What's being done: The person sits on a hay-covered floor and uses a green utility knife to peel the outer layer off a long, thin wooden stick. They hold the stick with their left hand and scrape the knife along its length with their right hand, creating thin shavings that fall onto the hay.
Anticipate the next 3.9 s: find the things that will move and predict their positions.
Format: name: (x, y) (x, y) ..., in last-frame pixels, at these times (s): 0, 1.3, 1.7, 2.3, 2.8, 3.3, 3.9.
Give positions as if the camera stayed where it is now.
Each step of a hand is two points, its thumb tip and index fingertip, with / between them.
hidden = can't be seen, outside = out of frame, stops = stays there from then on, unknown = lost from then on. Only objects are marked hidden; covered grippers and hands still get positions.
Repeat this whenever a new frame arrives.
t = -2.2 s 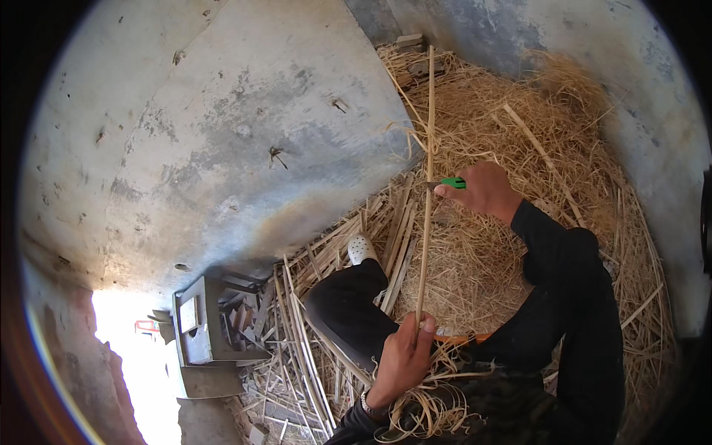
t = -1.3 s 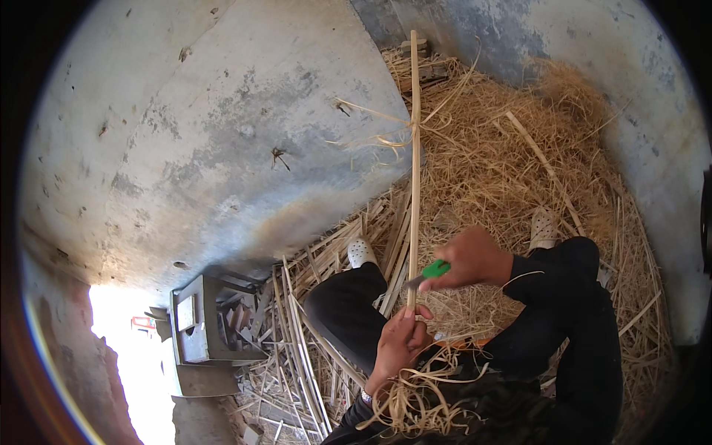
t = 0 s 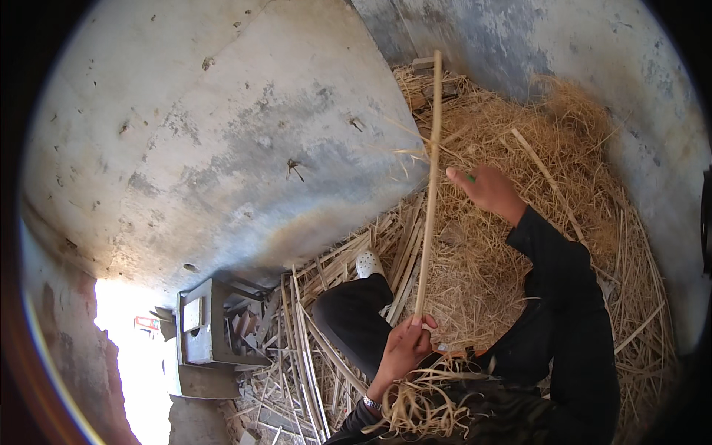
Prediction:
green utility knife: (468, 178) (444, 259) (472, 158) (451, 237) (443, 267) (461, 203) (446, 259)
long thin wooden stick: (431, 211) (427, 210) (444, 219) (426, 199) (431, 205) (435, 219) (417, 210)
left hand: (416, 317)/(433, 326) (416, 317)/(421, 335) (428, 321)/(430, 341) (409, 302)/(416, 327) (414, 310)/(420, 333) (418, 324)/(421, 347) (413, 311)/(419, 328)
right hand: (449, 179)/(482, 199) (430, 271)/(456, 255) (458, 164)/(487, 174) (436, 263)/(468, 243) (429, 274)/(455, 258) (446, 214)/(476, 215) (434, 276)/(459, 260)

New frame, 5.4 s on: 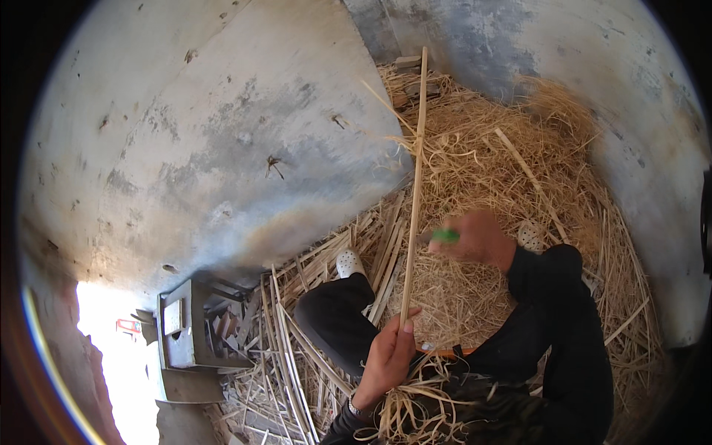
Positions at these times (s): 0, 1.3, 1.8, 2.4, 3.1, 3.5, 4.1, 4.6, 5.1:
green utility knife: (445, 236) (464, 185) (440, 229) (475, 167) (437, 279) (436, 283) (471, 176) (469, 166) (433, 257)
long thin wooden stick: (415, 214) (437, 228) (422, 223) (447, 227) (429, 218) (430, 216) (444, 231) (439, 222) (408, 210)
left hand: (412, 324)/(418, 316) (417, 343)/(418, 320) (414, 339)/(415, 317) (428, 342)/(429, 320) (413, 325)/(430, 316) (410, 328)/(431, 327) (424, 343)/(439, 342) (420, 328)/(436, 330) (398, 321)/(420, 325)
right hand: (430, 252)/(458, 242) (449, 197)/(480, 191) (424, 240)/(454, 238) (459, 175)/(483, 188) (426, 288)/(460, 269) (422, 302)/(449, 282) (453, 185)/(482, 196) (453, 171)/(484, 185) (421, 283)/(449, 264)

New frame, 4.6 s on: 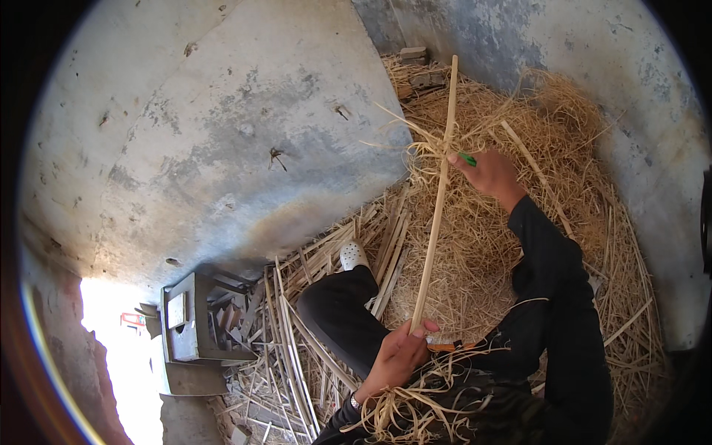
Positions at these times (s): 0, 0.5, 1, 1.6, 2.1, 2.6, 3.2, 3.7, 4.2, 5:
green utility knife: (467, 159) (432, 253) (433, 243) (448, 193) (438, 265) (458, 190) (468, 157) (444, 209) (455, 176) (465, 173)
long thin wooden stick: (437, 218) (405, 206) (416, 210) (423, 209) (429, 201) (431, 221) (440, 222) (420, 212) (433, 218) (437, 220)
left hand: (419, 326)/(436, 327) (397, 319)/(419, 323) (406, 324)/(424, 327) (409, 321)/(427, 325) (409, 320)/(431, 322) (411, 331)/(435, 335) (422, 323)/(441, 327) (408, 317)/(430, 319) (415, 323)/(436, 329) (424, 339)/(434, 337)
right hand: (451, 165)/(483, 179) (419, 280)/(448, 260) (420, 273)/(452, 251) (432, 204)/(467, 209) (426, 282)/(454, 261) (437, 211)/(464, 216) (455, 161)/(484, 170) (428, 224)/(460, 224) (433, 209)/(466, 203) (446, 175)/(472, 188)

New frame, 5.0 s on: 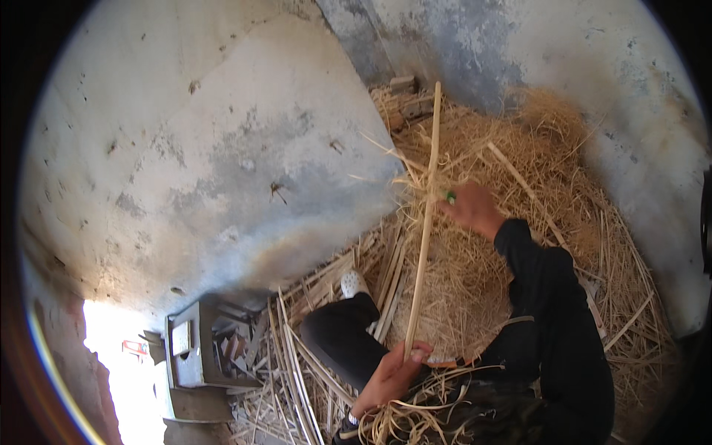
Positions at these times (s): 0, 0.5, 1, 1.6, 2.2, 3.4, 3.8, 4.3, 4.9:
green utility knife: (451, 197) (472, 180) (497, 160) (469, 244) (458, 232) (430, 274) (428, 280) (427, 269) (433, 261)
long thin wooden stick: (425, 241) (410, 235) (479, 185) (452, 211) (422, 238) (405, 236) (413, 234) (414, 249) (420, 249)
left hand: (420, 351)/(429, 349) (397, 344)/(402, 342) (442, 284)/(424, 272) (473, 266)/(480, 212) (404, 299)/(410, 317) (423, 305)/(420, 304) (424, 309)/(422, 305) (421, 321)/(410, 314) (421, 334)/(411, 328)
right hand: (433, 199)/(459, 210) (429, 213)/(444, 243) (483, 158)/(482, 182) (427, 267)/(422, 255) (437, 241)/(443, 242) (420, 289)/(446, 274) (417, 290)/(447, 270) (414, 289)/(447, 278) (420, 271)/(452, 262)

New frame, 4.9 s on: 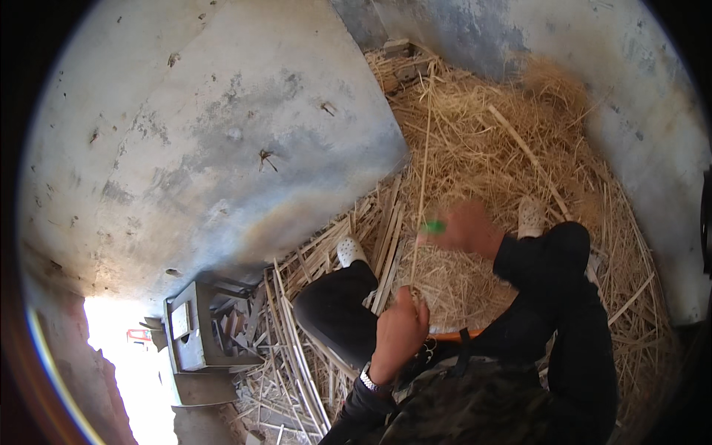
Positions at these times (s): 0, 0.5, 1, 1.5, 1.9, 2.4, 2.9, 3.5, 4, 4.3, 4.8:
green utility knife: (434, 227) (481, 130) (431, 216) (419, 269) (445, 183) (485, 122) (422, 277) (427, 217) (442, 186) (446, 174) (471, 141)
long thin wooden stick: (421, 215) (441, 219) (416, 219) (408, 222) (419, 222) (455, 231) (413, 224) (404, 217) (422, 224) (426, 229) (428, 223)
left hand: (423, 306)/(412, 300) (430, 335)/(424, 330) (427, 298)/(425, 298) (417, 303)/(412, 299) (424, 309)/(416, 303) (439, 352)/(433, 343) (421, 310)/(419, 311) (421, 313)/(414, 310) (429, 331)/(420, 325) (430, 339)/(421, 331) (432, 336)/(426, 332)
right hand: (421, 239)/(454, 228) (468, 136)/(499, 149) (419, 250)/(455, 239) (411, 277)/(444, 253) (425, 203)/(460, 206) (469, 131)/(493, 143) (417, 283)/(450, 261) (416, 235)/(449, 221) (423, 210)/(458, 207) (432, 188)/(466, 187) (451, 149)/(485, 164)

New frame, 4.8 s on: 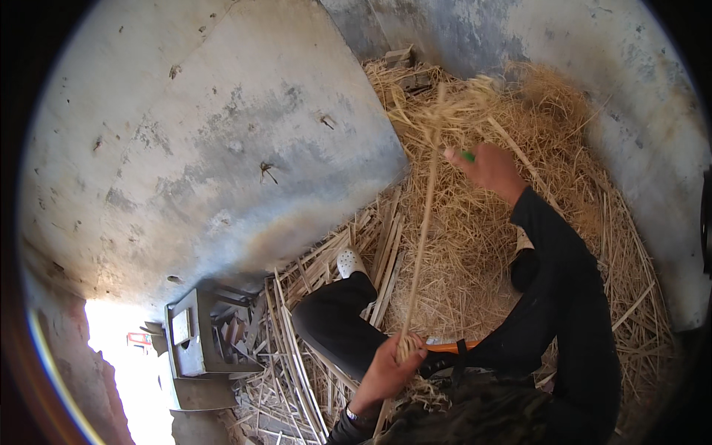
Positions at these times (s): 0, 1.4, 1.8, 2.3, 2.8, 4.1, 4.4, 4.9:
green utility knife: (467, 156) (427, 227) (421, 258) (423, 256) (420, 270) (415, 288) (416, 283) (428, 248)
long thin wooden stick: (423, 239) (407, 240) (408, 232) (409, 236) (409, 235) (402, 233) (407, 239) (412, 244)
left hand: (426, 350)/(420, 345) (416, 331)/(407, 326) (419, 335)/(407, 327) (414, 334)/(400, 327) (415, 336)/(400, 329) (406, 322)/(407, 324) (415, 324)/(413, 323) (425, 336)/(418, 331)
right hand: (447, 164)/(482, 178) (412, 259)/(452, 250) (413, 275)/(453, 261) (412, 271)/(448, 258) (410, 286)/(447, 271) (408, 288)/(444, 271) (408, 284)/(445, 269) (417, 255)/(449, 251)

